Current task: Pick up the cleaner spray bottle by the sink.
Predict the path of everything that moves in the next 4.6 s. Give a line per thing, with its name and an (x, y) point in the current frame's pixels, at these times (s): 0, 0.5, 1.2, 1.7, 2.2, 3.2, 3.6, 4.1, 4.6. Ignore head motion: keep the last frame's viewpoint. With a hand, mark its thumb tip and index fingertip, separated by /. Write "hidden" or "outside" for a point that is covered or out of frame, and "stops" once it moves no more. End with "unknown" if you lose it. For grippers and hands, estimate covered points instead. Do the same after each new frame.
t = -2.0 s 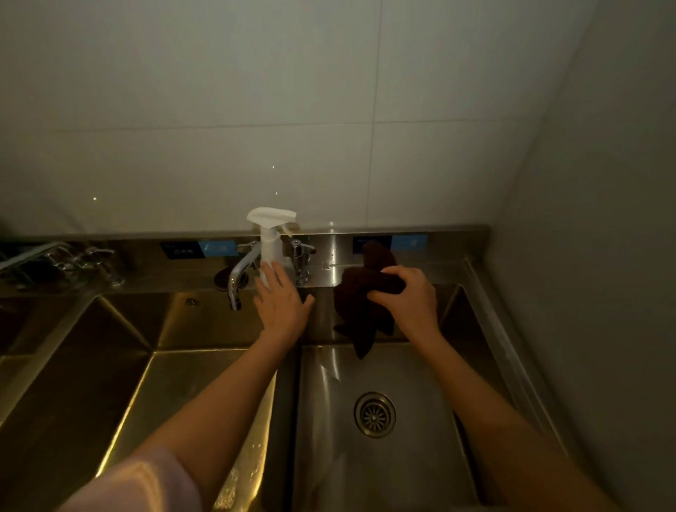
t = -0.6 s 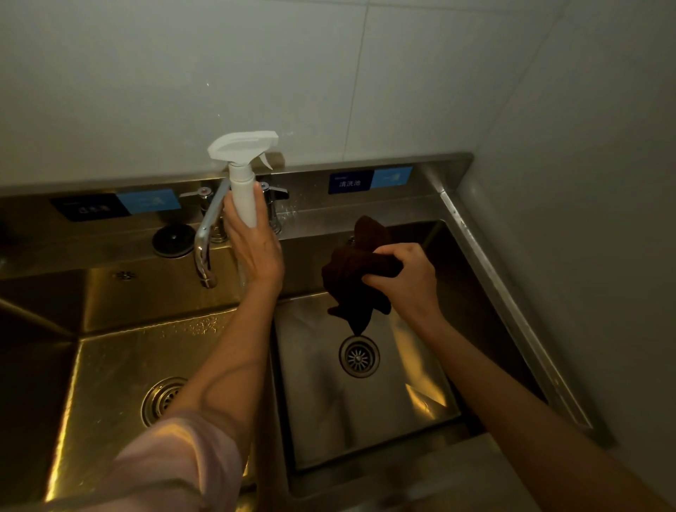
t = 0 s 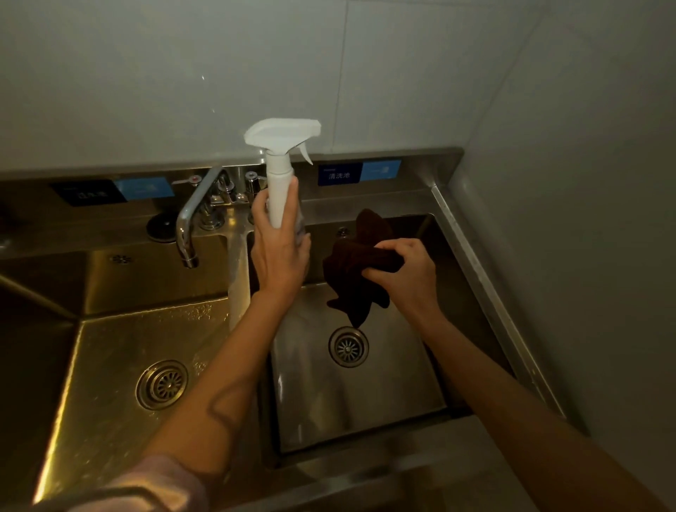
white spray bottle: (280, 194) (294, 243) outside outside hidden hidden hidden hidden hidden
dark brown cloth: (359, 267) (379, 274) (242, 474) outside outside hidden hidden hidden hidden
left hand: (304, 236)/(288, 178) (316, 284)/(301, 208) outside outside unknown
right hand: (364, 270)/(374, 247) (386, 275)/(394, 245) (249, 456)/(241, 442) outside outside unknown

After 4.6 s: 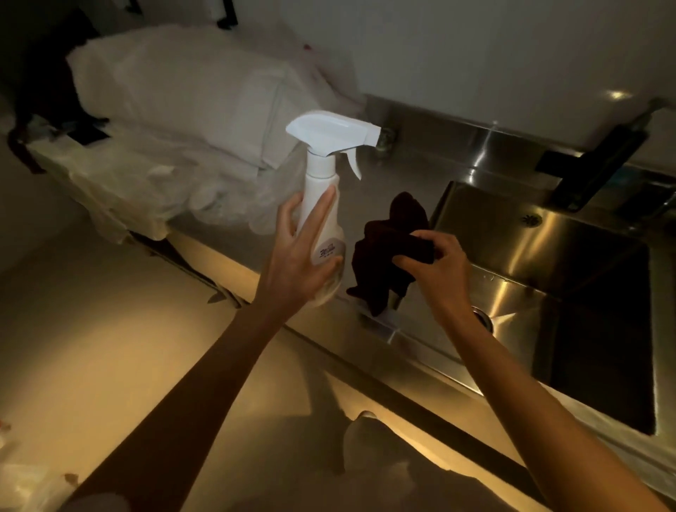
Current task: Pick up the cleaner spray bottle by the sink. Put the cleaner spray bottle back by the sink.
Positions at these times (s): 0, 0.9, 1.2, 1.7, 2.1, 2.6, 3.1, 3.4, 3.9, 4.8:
white spray bottle: (321, 209) (374, 127) (371, 118) (377, 128) (377, 135) (372, 137) (361, 136) stops
dark brown cloth: (388, 253) (391, 188) (381, 174) (374, 170) (371, 168) (366, 171) (356, 171) (352, 172) (364, 181) (515, 252)
left hand: (342, 252)/(326, 188) (371, 165)/(378, 112) (368, 154)/(372, 107) (371, 152)/(385, 122) (368, 164)/(384, 128) (358, 166)/(376, 129) (347, 153)/(369, 124) (338, 146)/(360, 128) (344, 138)/(357, 137) (565, 230)/(593, 229)
right hand: (394, 257)/(409, 234) (390, 195)/(409, 182) (380, 180)/(396, 170) (374, 176)/(387, 166) (373, 173)/(385, 163) (367, 175)/(380, 166) (356, 176)/(371, 167) (351, 175)/(366, 167) (364, 191)/(379, 177) (522, 265)/(548, 242)

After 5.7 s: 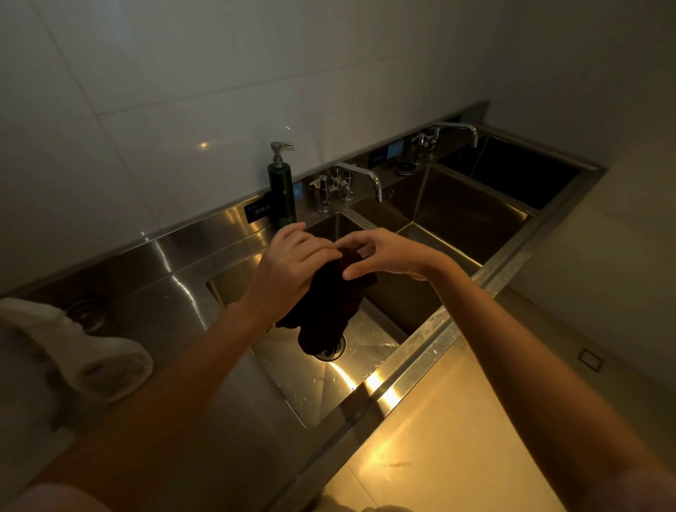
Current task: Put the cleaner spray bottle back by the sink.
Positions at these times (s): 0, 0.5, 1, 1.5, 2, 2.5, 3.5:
dark brown cloth: (327, 299) (330, 294) (354, 282) (341, 318) (334, 309) (306, 378) (250, 425)
left hand: (329, 262)/(335, 253) (318, 277)/(325, 264) (341, 273)/(348, 248) (345, 251)/(349, 248) (313, 277)/(319, 267) (286, 339)/(298, 333) (209, 444)/(227, 423)
right hand: (342, 273)/(328, 250) (354, 255)/(342, 241) (358, 259)/(352, 244) (361, 294)/(365, 249) (361, 290)/(358, 283) (333, 370)/(332, 361) (217, 479)/(241, 465)

